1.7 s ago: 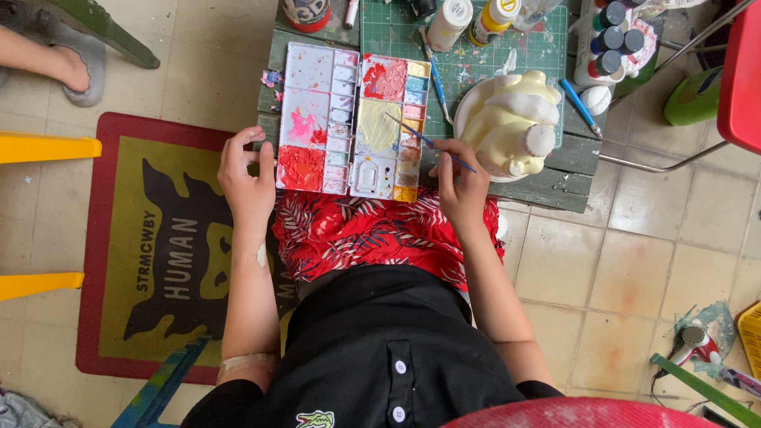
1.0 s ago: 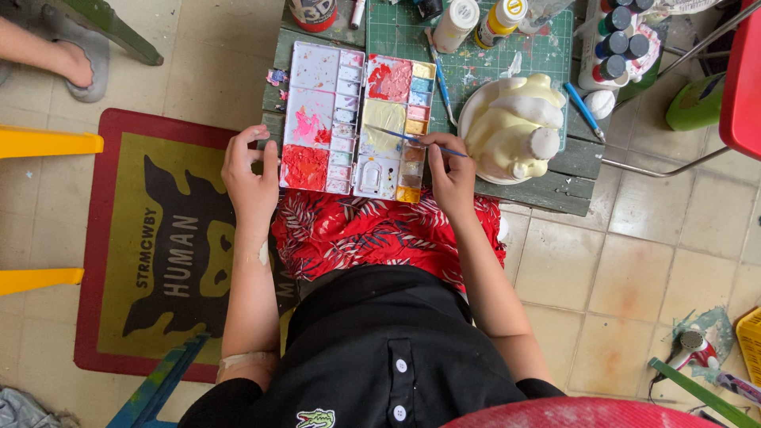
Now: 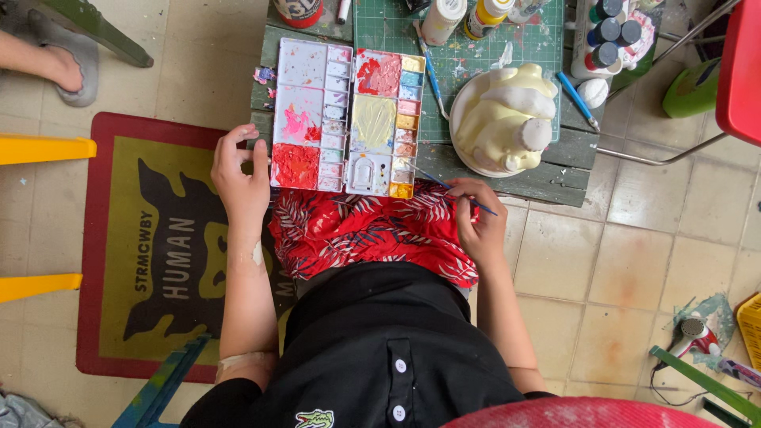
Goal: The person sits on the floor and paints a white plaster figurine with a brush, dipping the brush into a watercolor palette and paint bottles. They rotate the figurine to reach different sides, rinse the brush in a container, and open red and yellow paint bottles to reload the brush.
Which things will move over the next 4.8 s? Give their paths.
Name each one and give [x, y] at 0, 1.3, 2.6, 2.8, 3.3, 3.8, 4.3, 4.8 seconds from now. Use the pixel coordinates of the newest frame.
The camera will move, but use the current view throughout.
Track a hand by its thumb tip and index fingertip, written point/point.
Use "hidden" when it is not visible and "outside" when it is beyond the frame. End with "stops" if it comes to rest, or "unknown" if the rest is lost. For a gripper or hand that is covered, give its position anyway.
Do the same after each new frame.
thin blue paintbrush: [452, 189] [459, 169] [457, 188] [450, 188] [459, 188] [424, 151] [404, 140] [456, 171]
left hand: [260, 143]/[251, 128] [265, 141]/[254, 125] [287, 163]/[291, 149] [285, 160]/[286, 146] [284, 159]/[274, 136] [283, 149]/[269, 124] stops
right hand: [466, 197]/[458, 193] [478, 174]/[468, 171] [473, 192]/[464, 189] [467, 194]/[458, 189] [474, 194]/[466, 191] [445, 166]/[439, 157] [428, 150]/[414, 142] [473, 178]/[466, 175]

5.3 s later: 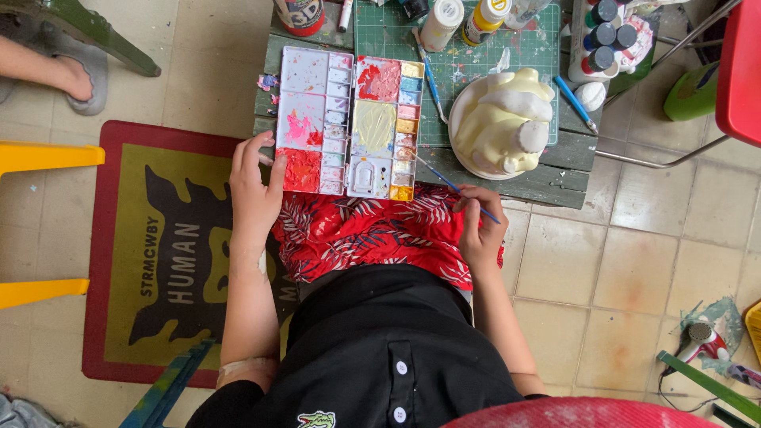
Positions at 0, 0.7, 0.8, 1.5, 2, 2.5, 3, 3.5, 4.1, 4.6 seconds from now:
thin blue paintbrush: [453, 187] [453, 198] [449, 199] [516, 197] [457, 144] [428, 171] [456, 130] [636, 153] [587, 194] [545, 237]
red paint jar: [300, 15] [300, 15] [300, 15] outside [358, 164] [365, 229] [381, 215] [353, 198] [348, 164] [303, 153]
large white lid of red paint jar: hidden hidden hidden outside [403, 176] [409, 218] [416, 178] [532, 170] [547, 163] [552, 159]
left hand: [283, 157]/[270, 134] [283, 156]/[270, 134] [284, 157]/[272, 133] outside [381, 166]/[382, 134] [368, 251]/[389, 205] [363, 216]/[419, 214] [337, 212]/[388, 184] [370, 182]/[354, 129] [324, 158]/[299, 117]
right hand: [472, 198]/[466, 193] [465, 206]/[459, 204] [465, 207]/[458, 205] [535, 200]/[540, 195] [370, 193]/[427, 171] [389, 238]/[432, 212] [398, 214]/[450, 170] [505, 209]/[582, 188] [527, 179]/[576, 177] [563, 262]/[548, 214]

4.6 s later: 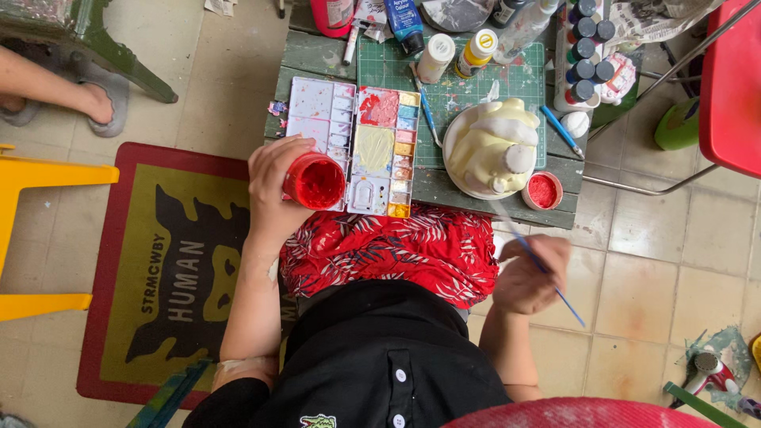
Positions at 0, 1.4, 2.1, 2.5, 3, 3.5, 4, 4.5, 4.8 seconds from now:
thin blue paintbrush: [537, 262] [416, 207] [439, 221] [424, 231] [453, 210] [446, 208] stops
red paint jar: [312, 180] [332, 189] [342, 192] [340, 184] [316, 183] [321, 186] stops
left hand: [331, 184]/[309, 147] [355, 201]/[336, 157] [360, 197]/[346, 163] [355, 197]/[358, 169] [339, 194]/[323, 161] [344, 196]/[328, 163] stops
right hand: [555, 285]/[540, 240] [409, 208]/[427, 209] [451, 222]/[457, 215] [435, 229]/[443, 220] [454, 209]/[460, 205] [449, 204]/[453, 200] [453, 199]/[456, 193] [445, 203]/[447, 197] [446, 201]/[448, 195]

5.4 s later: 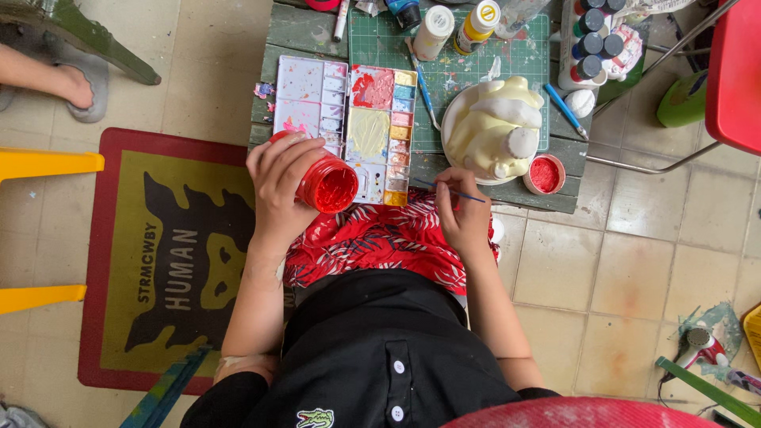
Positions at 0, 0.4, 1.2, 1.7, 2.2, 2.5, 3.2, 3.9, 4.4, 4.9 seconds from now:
thin blue paintbrush: [439, 188] [441, 186] [443, 184] [444, 182] [613, 283] [585, 185] [508, 165] [454, 137] [434, 116] [440, 94]
red paint jar: [314, 175] [314, 175] [316, 174] [314, 173] [313, 176] [336, 173] [386, 182] [360, 162] [332, 136] [330, 127]
large white lid of red paint jar: [545, 174] [545, 174] [545, 174] [545, 174] [545, 174] [545, 174] [443, 208] [414, 182] [381, 156] [377, 146]
left hand: [340, 186]/[321, 150] [341, 187]/[320, 151] [340, 185]/[322, 149] [339, 184]/[321, 149] [335, 187]/[317, 152] [354, 189]/[351, 153] [406, 198]/[415, 162] [380, 171]/[405, 149] [352, 168]/[370, 113] [361, 157]/[373, 104]
right hand: [442, 183]/[444, 179] [443, 182]/[445, 177] [446, 178]/[447, 171] [451, 175]/[453, 169] [617, 310]/[607, 282] [522, 194]/[566, 183] [416, 227]/[465, 218] [400, 193]/[429, 161] [369, 191]/[417, 149] [372, 156]/[413, 125]

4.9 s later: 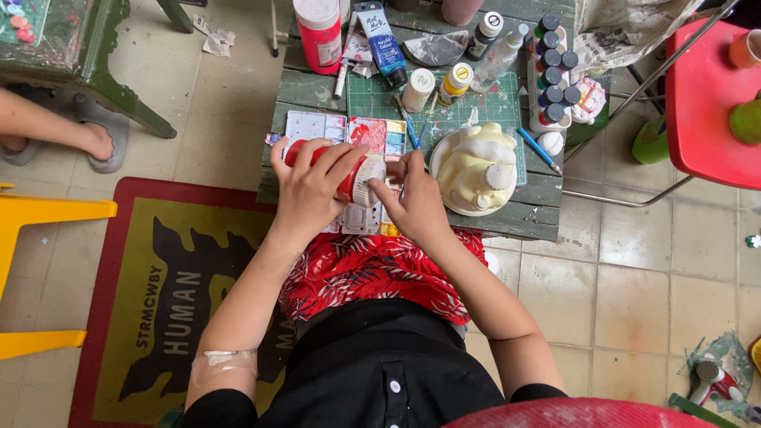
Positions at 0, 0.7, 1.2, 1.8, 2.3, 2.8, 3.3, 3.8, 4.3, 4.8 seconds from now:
thin blue paintbrush: [421, 137] [413, 144] [426, 87] [467, 84] [623, 123] [590, 161] [587, 182] [415, 179] [404, 142] [572, 225]
red paint jar: [327, 166] [344, 130] [335, 124] [312, 87] [312, 71] [319, 80] stops
large white lid of red paint jar: [369, 181] [388, 145] [365, 130] [318, 69] [309, 54] [317, 61] stops
yellow paint bottle: [454, 86] [454, 86] [454, 86] [454, 86] [454, 86] [454, 86] [458, 70] [371, 214] [356, 207] [370, 203]
small white cap of yellow paint bottle: [460, 74] [460, 74] [460, 74] [460, 74] [460, 74] [460, 74] [461, 63] [395, 216] [401, 195] [544, 218]
left hand: [355, 192]/[364, 145] [369, 145]/[385, 93] [351, 159]/[347, 78] [343, 110]/[295, 41] [338, 83]/[281, 27] [425, 112]/[424, 77] [469, 81]/[457, 47] [389, 223]/[376, 199] [355, 181]/[376, 207] [379, 221]/[378, 187]
right hand: [364, 190]/[400, 163] [371, 133]/[413, 121] [352, 157]/[396, 96] [393, 134]/[415, 113] [626, 167]/[590, 139] [588, 204]/[557, 182] [577, 212]/[551, 199] [381, 227]/[397, 199] [404, 210]/[396, 183] [529, 217]/[558, 218]

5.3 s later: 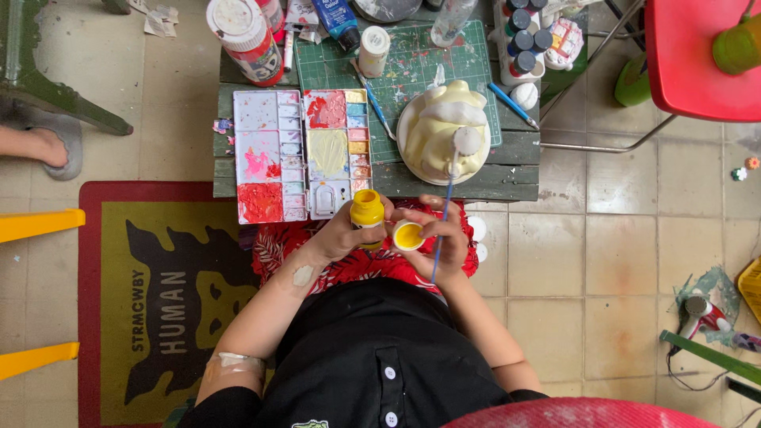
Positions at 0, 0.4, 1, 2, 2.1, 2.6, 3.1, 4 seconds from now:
thin blue paintbrush: [445, 214] [418, 229] [400, 236] [413, 202] stops
yellow paint bottle: [367, 218] [311, 208] [300, 204] [263, 203] [266, 203] [270, 202] stops
small white cap of yellow paint bottle: [408, 235] [342, 218] [337, 205] [298, 195] [302, 195] stops
left hand: [385, 235]/[388, 215] [325, 227]/[335, 206] [329, 219]/[324, 196] [291, 213]/[282, 189] [295, 213]/[286, 187] [298, 212]/[288, 189] stops
right hand: [391, 245]/[422, 231] [440, 250]/[407, 215] [420, 243]/[402, 238] [422, 194]/[411, 197] [421, 194]/[409, 197] [417, 194]/[404, 198] stops

